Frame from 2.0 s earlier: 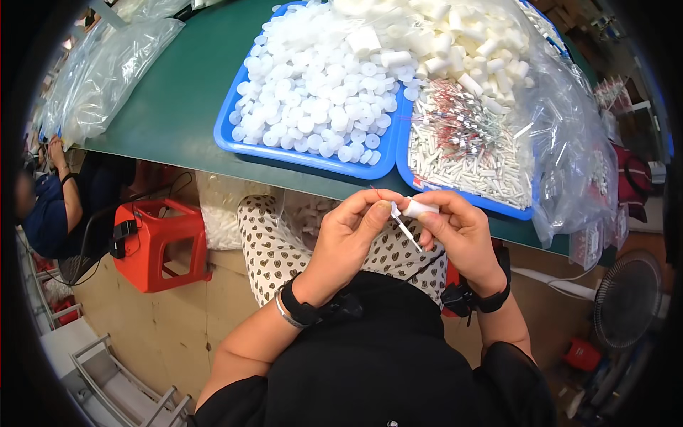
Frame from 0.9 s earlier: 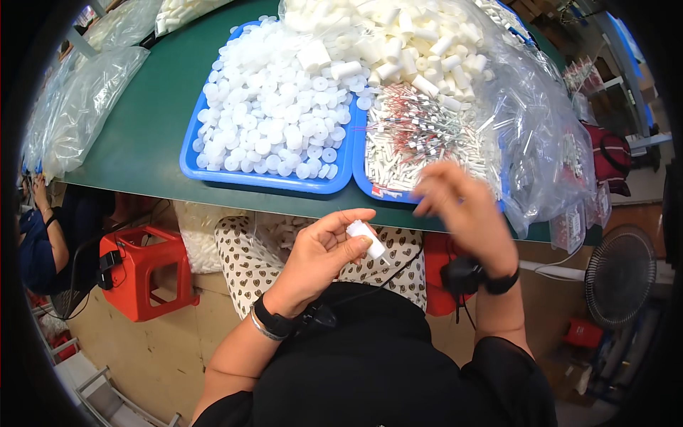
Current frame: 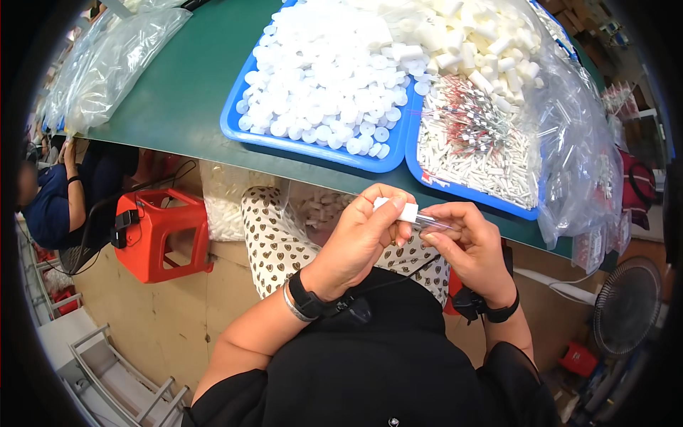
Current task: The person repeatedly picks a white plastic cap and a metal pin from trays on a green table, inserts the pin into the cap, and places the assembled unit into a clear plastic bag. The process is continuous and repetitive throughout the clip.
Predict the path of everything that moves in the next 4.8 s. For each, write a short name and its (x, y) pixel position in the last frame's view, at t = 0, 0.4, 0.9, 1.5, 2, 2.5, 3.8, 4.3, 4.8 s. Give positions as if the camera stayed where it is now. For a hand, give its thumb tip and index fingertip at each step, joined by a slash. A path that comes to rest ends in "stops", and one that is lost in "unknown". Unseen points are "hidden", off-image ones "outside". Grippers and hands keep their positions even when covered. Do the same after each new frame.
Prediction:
white plastic cylinder: (400, 210) (398, 216) (396, 221) (409, 224) (394, 226) (391, 217) (356, 222) hidden hidden
left hand: (397, 195)/(408, 203) (409, 217)/(411, 202) (406, 228)/(411, 209) (395, 195)/(426, 182) (381, 194)/(415, 187) (372, 193)/(407, 185) (338, 208)/(360, 214) (369, 156)/(370, 142) (387, 117)/(397, 100)
right hand: (430, 237)/(431, 214) (420, 233)/(424, 210) (420, 234)/(428, 214) (402, 230)/(409, 212) (392, 229)/(398, 218) (389, 224)/(394, 205) (351, 233)/(355, 209) (500, 152)/(500, 135) (517, 149)/(517, 134)

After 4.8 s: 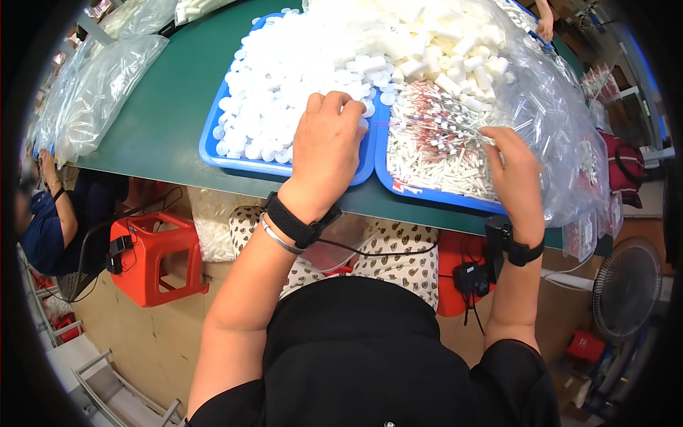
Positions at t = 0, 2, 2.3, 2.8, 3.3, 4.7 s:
translucent white disc cap: hidden (380, 210) (376, 209) (389, 213) (372, 204) (370, 167)
thin metal pin with white end: hidden (397, 206) (391, 212) (396, 215) (390, 217) (395, 178)
left hand: (357, 130)/(365, 112) (367, 202)/(386, 194) (371, 203)/(382, 193) (378, 213)/(395, 202) (359, 203)/(374, 196) (358, 161)/(371, 153)
right hand: (491, 147)/(490, 132) (424, 215)/(413, 201) (421, 227)/(408, 208) (401, 227)/(404, 222) (400, 205)/(402, 200) (420, 187)/(423, 180)

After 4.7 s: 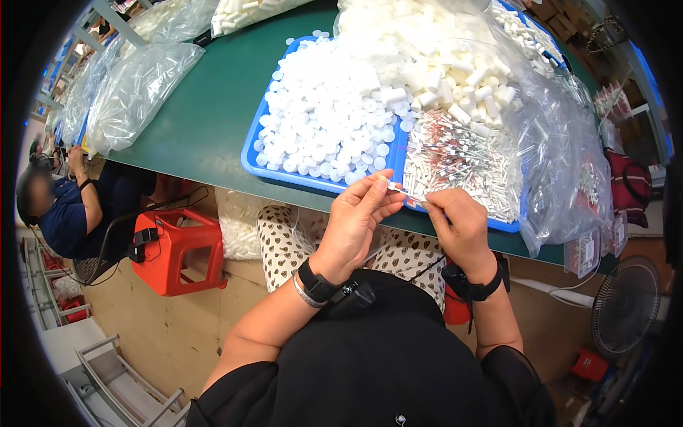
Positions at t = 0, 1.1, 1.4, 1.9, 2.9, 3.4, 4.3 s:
translucent white disc cap: (388, 185) (384, 190) (409, 191) (413, 200) hidden hidden hidden
thin metal pin with white end: (409, 195) (397, 210) (422, 211) (431, 216) (425, 216) hidden hidden
white plastic cylinder: hidden hidden (431, 201) (422, 211) (408, 210) (405, 216) (401, 226)
clear plastic tube: hidden hidden hidden hidden (482, 193) (431, 221) hidden
left hand: (379, 180)/(390, 173) (374, 184)/(390, 181) (398, 186)/(412, 182) (406, 202)/(417, 193) (400, 195)/(416, 203) (414, 223)/(418, 205) (387, 204)/(417, 194)
right hand: (429, 204)/(432, 199) (490, 126)/(496, 122) (433, 209)/(443, 202) (421, 223)/(429, 215) (476, 196)/(476, 175) (426, 231)/(428, 214) (395, 230)/(400, 217)

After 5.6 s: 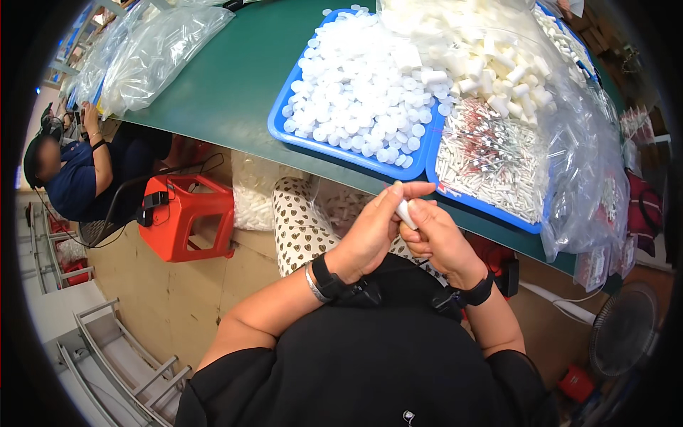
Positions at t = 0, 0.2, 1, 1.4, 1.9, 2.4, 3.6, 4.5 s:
white plastic cylinder: (407, 213) (388, 218) hidden hidden hidden hidden hidden hidden
translucent white disc cap: hidden hidden hidden hidden (431, 184) (429, 183) (435, 189) (420, 167)
thin metal pin with white end: hidden hidden hidden hidden (451, 191) (452, 192) (439, 192) (440, 181)
left hand: (393, 182)/(423, 184) (382, 194)/(401, 204) (410, 152)/(412, 142) (409, 143)/(411, 129) (419, 172)/(439, 176) (418, 171)/(438, 175) (424, 184)/(437, 185) (411, 163)/(422, 157)
right hand: (411, 203)/(394, 214) (383, 227)/(389, 211) (497, 182)/(489, 173) (497, 180)/(492, 173) (465, 204)/(467, 195) (463, 205)/(471, 205) (447, 195)/(448, 199) (460, 176)/(465, 167)

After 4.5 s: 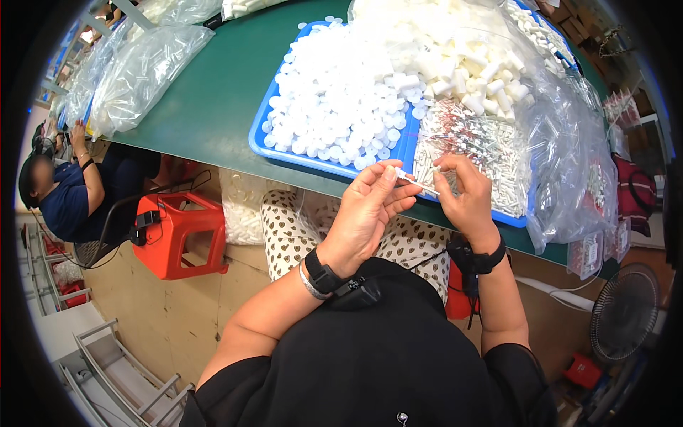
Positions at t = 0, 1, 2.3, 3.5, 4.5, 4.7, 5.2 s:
thin metal pin with white end: (418, 184) (412, 176) (417, 187) (440, 240) (432, 217) (431, 211) hidden
white plastic cylinder: hidden hidden (428, 166) (425, 223) (414, 209) (412, 204) (409, 215)
clear plastic tube: hidden hidden hidden hidden (491, 204) (440, 214) (434, 223)
left hand: (388, 169)/(399, 162) (381, 164)/(390, 156) (389, 166)/(407, 162) (416, 208)/(426, 200) (409, 193)/(413, 200) (410, 192)/(412, 195) (423, 223)/(425, 201)
right hand: (439, 177)/(443, 168) (441, 188)/(445, 184) (438, 170)/(431, 156) (434, 215)/(432, 215) (490, 201)/(492, 168) (446, 226)/(450, 201) (422, 227)/(425, 210)

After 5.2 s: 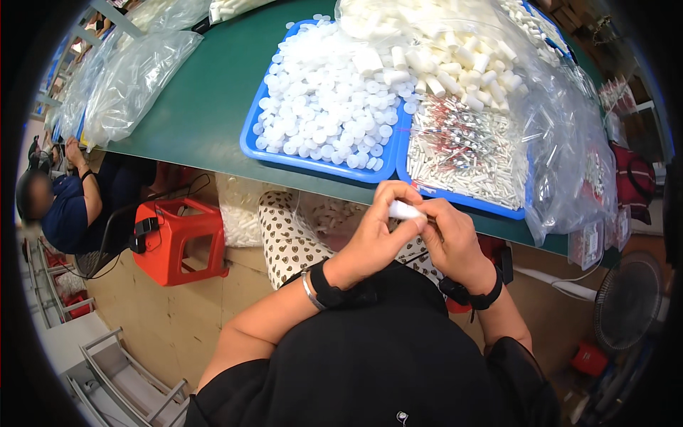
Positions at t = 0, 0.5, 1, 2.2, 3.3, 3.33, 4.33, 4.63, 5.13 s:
white plastic cylinder: (404, 211) (407, 209) (399, 206) (375, 210) hidden hidden hidden hidden hidden
left hand: (418, 219)/(420, 197) (395, 194)/(420, 177) (390, 187)/(412, 171) (354, 185)/(392, 183) (379, 150)/(381, 134) (380, 147)/(383, 131) (384, 160)/(406, 166) (384, 165)/(409, 170) (392, 167)/(414, 172)
right hand: (418, 223)/(420, 206) (402, 217)/(407, 197) (393, 217)/(400, 197) (382, 209)/(371, 219) (469, 173)/(471, 168) (468, 173)/(472, 168) (434, 194)/(438, 188) (437, 189)/(441, 188) (442, 189)/(446, 187)

